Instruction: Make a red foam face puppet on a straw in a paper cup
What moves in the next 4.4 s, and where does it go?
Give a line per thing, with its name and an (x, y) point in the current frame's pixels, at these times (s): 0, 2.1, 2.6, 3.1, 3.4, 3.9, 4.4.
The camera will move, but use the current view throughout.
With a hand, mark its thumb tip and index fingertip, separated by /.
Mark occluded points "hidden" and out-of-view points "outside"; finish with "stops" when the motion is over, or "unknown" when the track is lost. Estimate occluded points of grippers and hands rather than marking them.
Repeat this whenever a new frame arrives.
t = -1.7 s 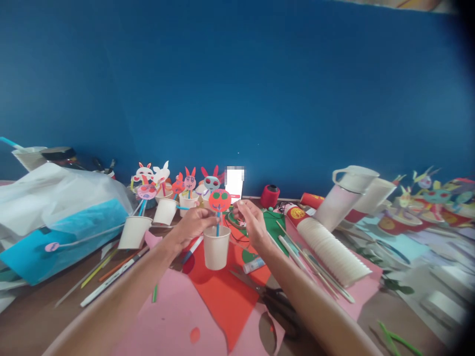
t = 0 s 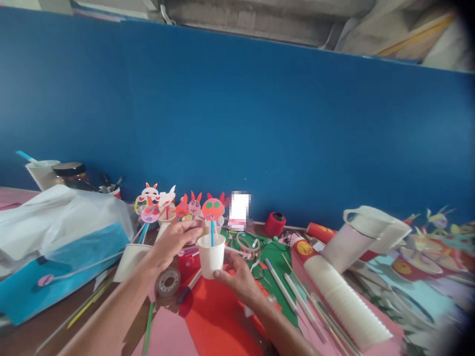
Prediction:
paper cup with red face puppet on a blue straw: (212, 250) (215, 249) (214, 250) (219, 256) (225, 269) (216, 272) (198, 255)
right hand: (214, 274)/(216, 250) (218, 270)/(220, 249) (216, 271)/(219, 250) (223, 279)/(221, 257) (230, 296)/(229, 273) (219, 304)/(218, 278) (225, 312)/(221, 298)

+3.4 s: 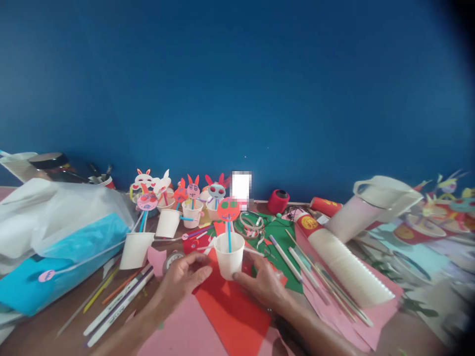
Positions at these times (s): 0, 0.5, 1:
paper cup with red face puppet on a blue straw: (229, 250) (220, 254) (200, 239)
left hand: (211, 269)/(212, 266) (221, 277)/(221, 259) (202, 256)/(200, 245)
right hand: (236, 275)/(233, 253) (226, 284)/(223, 259) (233, 289)/(228, 277)

